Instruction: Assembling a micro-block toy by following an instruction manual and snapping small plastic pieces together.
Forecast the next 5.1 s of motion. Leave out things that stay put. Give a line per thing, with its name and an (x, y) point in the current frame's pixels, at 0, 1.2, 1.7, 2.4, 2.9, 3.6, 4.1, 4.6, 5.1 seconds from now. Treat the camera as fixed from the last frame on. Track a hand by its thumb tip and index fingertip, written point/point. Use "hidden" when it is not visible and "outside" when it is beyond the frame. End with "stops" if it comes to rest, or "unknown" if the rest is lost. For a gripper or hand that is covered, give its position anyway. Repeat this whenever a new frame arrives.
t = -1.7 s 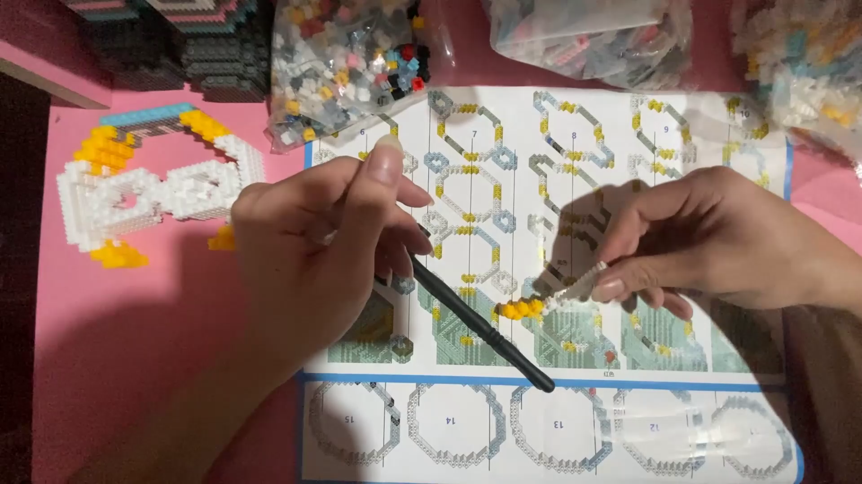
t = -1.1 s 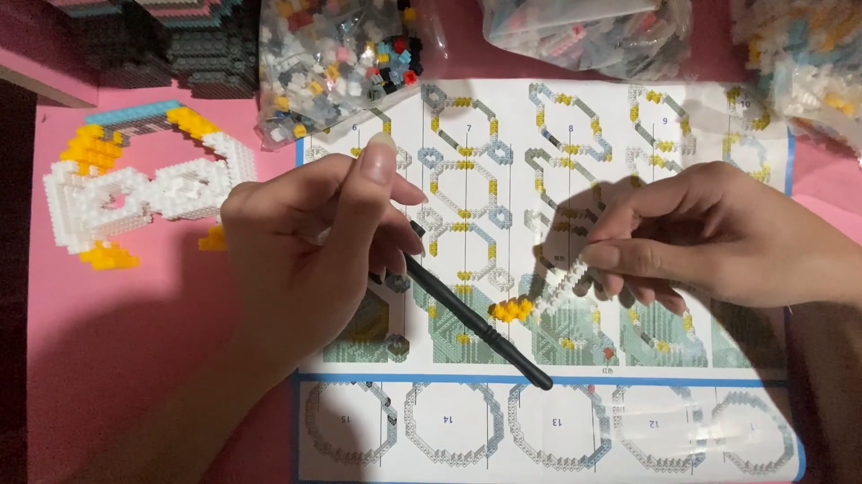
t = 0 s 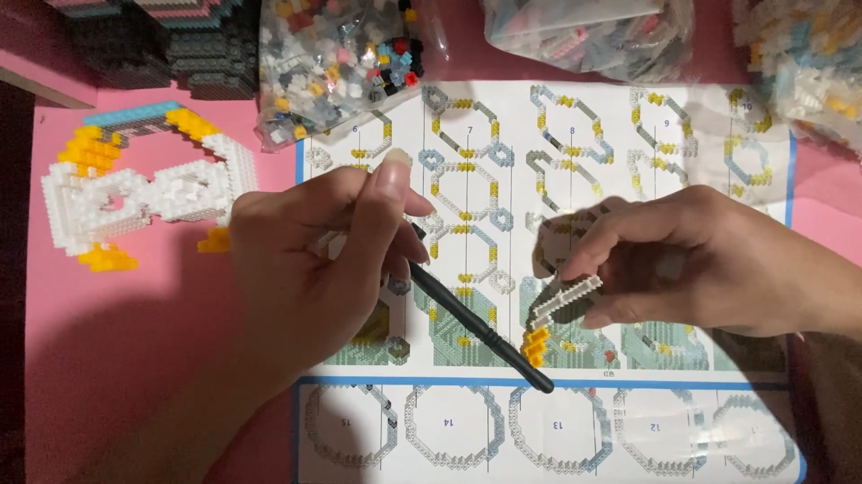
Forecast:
white and yellow block strip: (552, 308) (520, 340) (475, 305) (506, 340) (501, 341) (500, 371) (505, 361) (496, 344) (472, 302)
small white block: hidden hidden hidden hidden hidden (608, 236) (606, 232) (595, 256) (581, 268)
left hand: (392, 172)/(422, 227) (557, 379)/(540, 277) (538, 316)/(544, 287) (537, 346)/(544, 329) (543, 345)/(545, 336) (533, 382)/(568, 370) (536, 359)/(574, 353) (532, 352)/(560, 347) (515, 299)/(535, 293)
right hand: (596, 331)/(567, 287) (586, 338)/(585, 327) outside outside (741, 352)/(748, 331) (620, 247)/(610, 228) (620, 237)/(612, 229) (605, 271)/(597, 254) (595, 276)/(572, 256)

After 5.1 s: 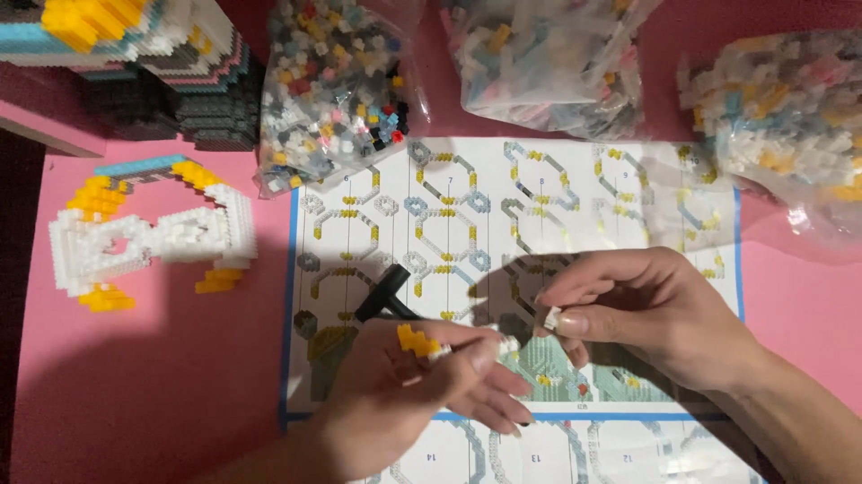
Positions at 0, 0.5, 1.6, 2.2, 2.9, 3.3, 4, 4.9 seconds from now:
white and yellow block strip: (455, 350) (460, 361) (457, 364) (457, 363) (454, 362) (459, 356) (462, 331) (456, 336)
small black hammer: (414, 319) (414, 319) (414, 319) (414, 319) (414, 319) (414, 319) (414, 319) (582, 387)
small white block: (552, 319) (522, 356) (513, 358) (511, 362) (506, 361) (514, 360) hidden hidden
left hand: (492, 349)/(514, 339) (494, 374)/(516, 375) (492, 370)/(515, 380) (489, 372)/(516, 384) (493, 367)/(503, 404) (489, 359)/(510, 378) (383, 262)/(389, 284) (447, 279)/(412, 173)
right hand: (564, 326)/(544, 307) (541, 358)/(525, 348) (534, 356)/(521, 347) (536, 367)/(524, 352) (530, 367)/(520, 357) (534, 365)/(524, 357) (527, 334)/(512, 319) (649, 458)/(636, 429)

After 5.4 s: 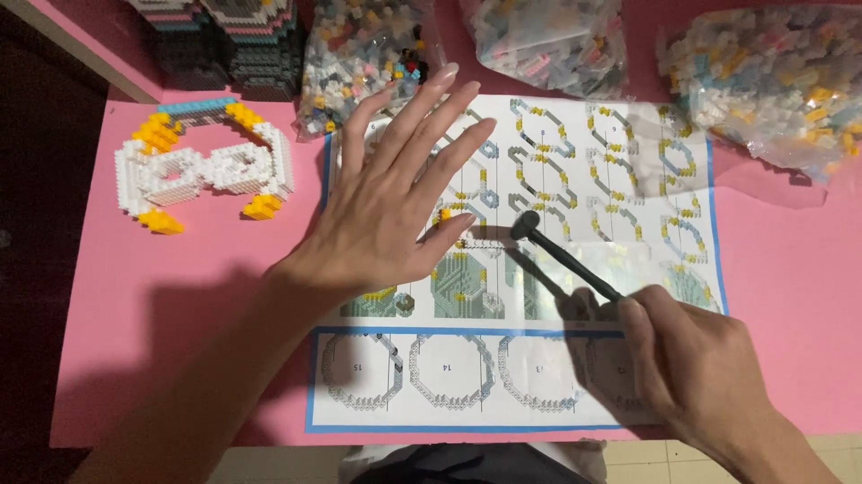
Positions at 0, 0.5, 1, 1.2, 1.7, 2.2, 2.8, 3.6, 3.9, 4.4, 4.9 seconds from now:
white and yellow block strip: (475, 242) (475, 240) (463, 189) (451, 137) (450, 126) (500, 200) (525, 244) (544, 292) (533, 300) (528, 320) (532, 330)
small black hammer: (579, 269) (609, 274) (499, 310) (454, 276) (438, 247) stops
left hand: (475, 216)/(490, 121) (480, 210)/(486, 161) (459, 176)/(458, 181) (426, 126)/(444, 131) (422, 129)/(430, 152) (510, 216)/(477, 196) (448, 176)/(462, 188) (543, 314)/(534, 294) (538, 311)/(537, 296) (542, 326)/(534, 312) (559, 330)/(517, 336)
right hand: (632, 315)/(637, 332) (672, 322)/(657, 350) (560, 350)/(559, 327) (475, 325)/(512, 311) (554, 276)/(575, 281) (553, 179)/(568, 239) (572, 202)/(574, 226) (554, 264)/(560, 279) (559, 263)/(571, 282) (560, 297)/(601, 294) (645, 208)/(627, 276)

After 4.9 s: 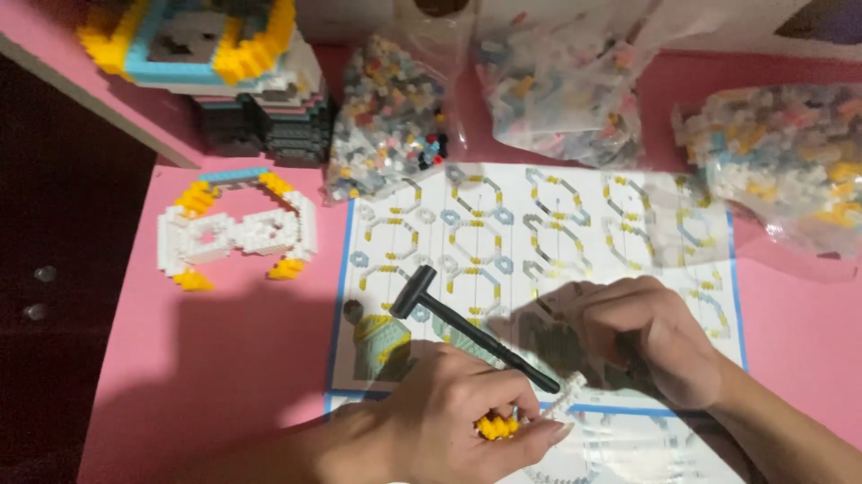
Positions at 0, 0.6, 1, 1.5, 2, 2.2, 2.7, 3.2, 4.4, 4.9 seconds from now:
white and yellow block strip: (536, 418) (529, 368) (549, 351) (552, 356) (550, 363) (551, 364) (611, 357) (576, 358) hidden hidden
left hand: (564, 422)/(521, 422) (540, 387)/(515, 375) (536, 363)/(514, 352) (524, 373)/(504, 367) (526, 386)/(504, 377) (526, 386)/(502, 379) (279, 307)/(241, 299) (247, 239)/(222, 192) (250, 274)/(239, 225) (256, 268)/(242, 216)
right hand: (644, 324)/(633, 370) (572, 384)/(576, 365) (569, 348)/(581, 361) (566, 340)/(577, 344) (554, 351)/(573, 364) (548, 360)/(567, 366) (586, 336)/(609, 360) (560, 338)/(587, 356) (548, 400)/(597, 416) (551, 397)/(586, 415)

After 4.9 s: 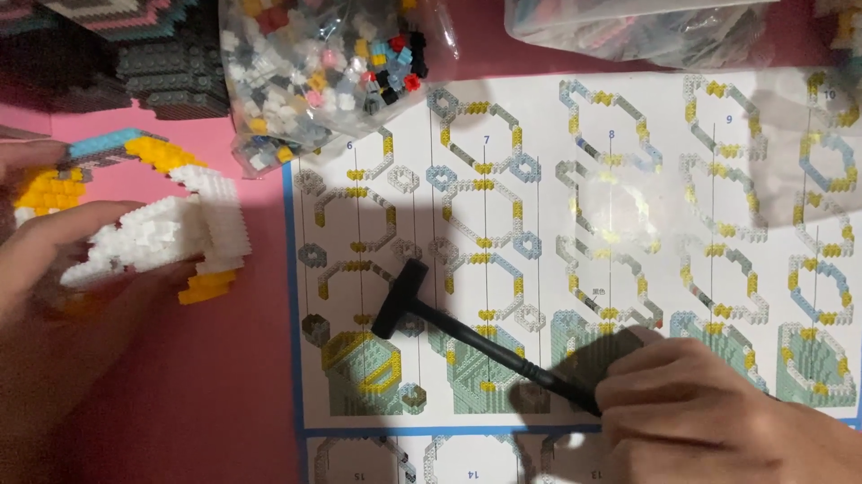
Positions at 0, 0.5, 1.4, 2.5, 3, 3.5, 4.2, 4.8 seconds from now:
white and yellow block strip: hidden (676, 408) (633, 411) hidden hidden hidden (621, 463) outside
left hand: (180, 270)/(132, 204) (156, 262)/(111, 210) (187, 228)/(120, 210) (112, 283)/(55, 189) unknown
right hand: (614, 472)/(659, 472) (646, 411)/(657, 404) (606, 419)/(613, 410) unknown

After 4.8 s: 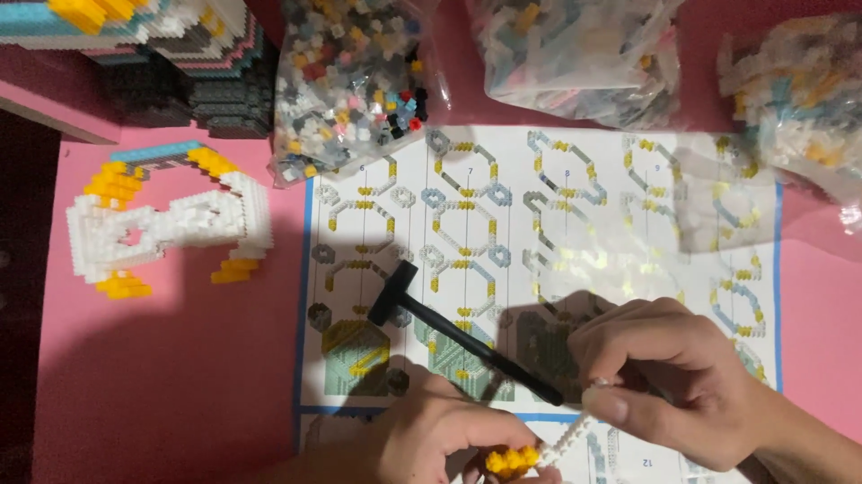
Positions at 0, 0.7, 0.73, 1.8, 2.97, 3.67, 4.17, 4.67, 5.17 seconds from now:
white and yellow block strip: (552, 450) (553, 446) (553, 444) hidden (484, 395) (469, 391) (462, 379) (459, 388) (465, 387)
small yellow block: hidden hidden hidden hidden hidden (612, 298) (603, 319) (597, 318) (590, 336)
left hand: outside/(537, 456) (539, 457)/(518, 474) (536, 457)/(521, 474) unknown
right hand: (586, 390)/(608, 411) (598, 391)/(611, 394) (599, 392)/(613, 395) outside (859, 353)/(842, 404) (614, 313)/(606, 293) (605, 329)/(589, 308) (603, 327)/(586, 305) (600, 351)/(587, 326)

